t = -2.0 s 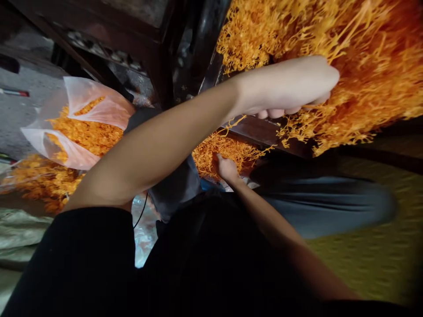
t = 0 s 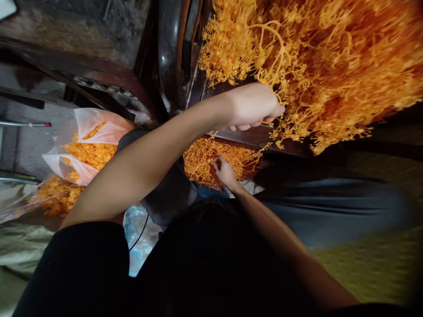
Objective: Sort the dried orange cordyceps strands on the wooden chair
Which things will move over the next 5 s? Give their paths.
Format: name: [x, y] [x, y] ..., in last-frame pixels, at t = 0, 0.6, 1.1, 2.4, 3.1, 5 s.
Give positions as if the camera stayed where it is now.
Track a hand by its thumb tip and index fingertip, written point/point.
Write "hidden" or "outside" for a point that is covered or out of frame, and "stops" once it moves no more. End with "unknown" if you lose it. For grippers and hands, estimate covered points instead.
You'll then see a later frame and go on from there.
branching orange strand: [271, 88] [270, 86] [269, 86] [270, 84] [266, 85] [254, 115]
left hand: [285, 115]/[269, 117] [283, 112]/[268, 118] [284, 113]/[268, 125] [285, 112]/[265, 124] [280, 112]/[266, 127] [277, 111]/[268, 128]
right hand: [213, 163]/[213, 162] [224, 168]/[228, 175] [247, 175]/[243, 173] unknown

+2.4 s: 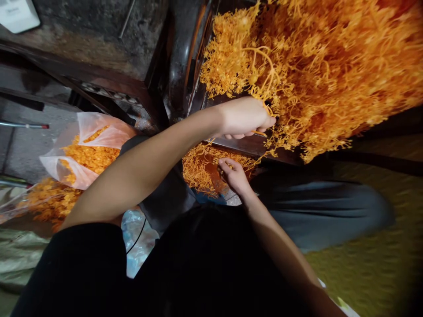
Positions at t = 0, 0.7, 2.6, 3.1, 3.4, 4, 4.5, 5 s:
branching orange strand: [264, 100] [261, 100] [251, 126] [254, 135] [251, 134] [225, 151] [248, 144] [275, 152]
small handful of orange tips: hidden [243, 177] hidden outside [400, 111] [359, 51] [232, 66] hidden
left hand: [278, 124]/[261, 133] [274, 124]/[262, 136] [271, 123]/[263, 138] [261, 113]/[241, 123] [258, 114]/[240, 121] [230, 143]/[220, 152] [262, 145]/[246, 153] unknown

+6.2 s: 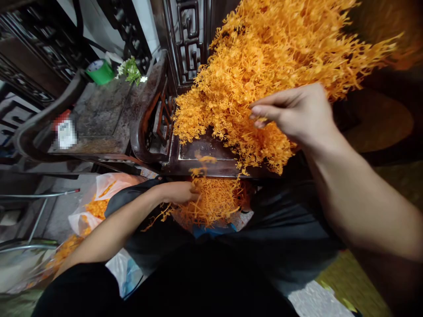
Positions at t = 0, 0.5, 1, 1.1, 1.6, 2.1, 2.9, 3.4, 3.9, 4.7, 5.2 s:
branching orange strand: [197, 187] [194, 183] [202, 186] [203, 185] [206, 180] [209, 178] [199, 183] [209, 194] [215, 201] hidden hidden
left hand: [207, 200]/[195, 200] [207, 193]/[196, 196] [210, 189]/[200, 190] [209, 190]/[200, 191] [215, 182]/[206, 180] [215, 185]/[203, 182] [204, 184]/[200, 184] unknown
right hand: [243, 120]/[242, 119] [199, 142]/[198, 136] [246, 72]/[238, 94] [255, 63]/[254, 81] [199, 168]/[192, 150] [203, 156]/[209, 157] [195, 166]/[194, 164] [228, 116]/[220, 133] [191, 114]/[192, 118] [194, 173]/[190, 164] unknown

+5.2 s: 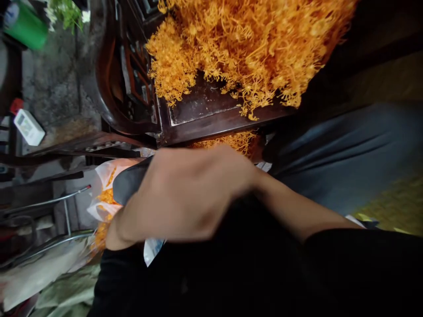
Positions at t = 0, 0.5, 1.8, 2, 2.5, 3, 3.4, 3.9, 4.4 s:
branching orange strand with tufted tips: hidden hidden hidden hidden hidden hidden [187, 56] [153, 79] [165, 104]

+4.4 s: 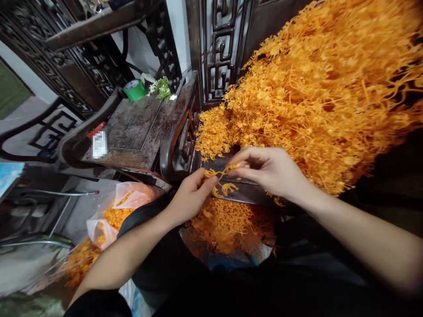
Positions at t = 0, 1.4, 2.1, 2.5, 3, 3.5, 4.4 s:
branching orange strand with tufted tips: [215, 182] [231, 175] [227, 175] [218, 175] [216, 173] [221, 178] [245, 184]
left hand: [220, 177]/[213, 186] [243, 150]/[225, 161] [249, 158]/[237, 169] [223, 131]/[218, 137] [218, 134]/[225, 129] [236, 146]/[225, 147] [255, 149]/[245, 165]
right hand: [226, 174]/[229, 170] [258, 152]/[254, 126] [263, 127]/[266, 124] [321, 103]/[304, 90] [220, 164]/[210, 151] [232, 153]/[239, 145] [263, 129]/[257, 142]

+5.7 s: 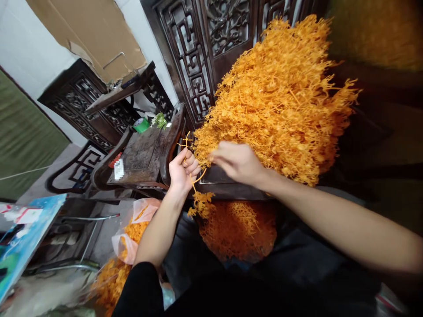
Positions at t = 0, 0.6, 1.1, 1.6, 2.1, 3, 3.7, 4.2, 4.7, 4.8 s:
branching orange strand with tufted tips: [196, 178] [197, 182] [197, 183] [198, 179] [199, 182] [207, 186] [194, 194] [185, 185] [176, 173] [181, 168]
left hand: [187, 146]/[183, 158] [194, 148]/[189, 160] [215, 157]/[207, 162] [213, 160]/[207, 160] [212, 162]/[210, 171] [210, 150]/[207, 160] [200, 159]/[201, 167] [182, 152]/[185, 160] [170, 145]/[177, 153] [174, 142]/[179, 147]
right hand: [218, 151]/[216, 153] [214, 162]/[214, 141] [212, 150]/[220, 158] [207, 157]/[210, 165] [227, 132]/[229, 138] [206, 140]/[208, 127] [211, 105]/[212, 125] [181, 145]/[183, 144] [196, 145]/[200, 142] [198, 149]/[197, 138]

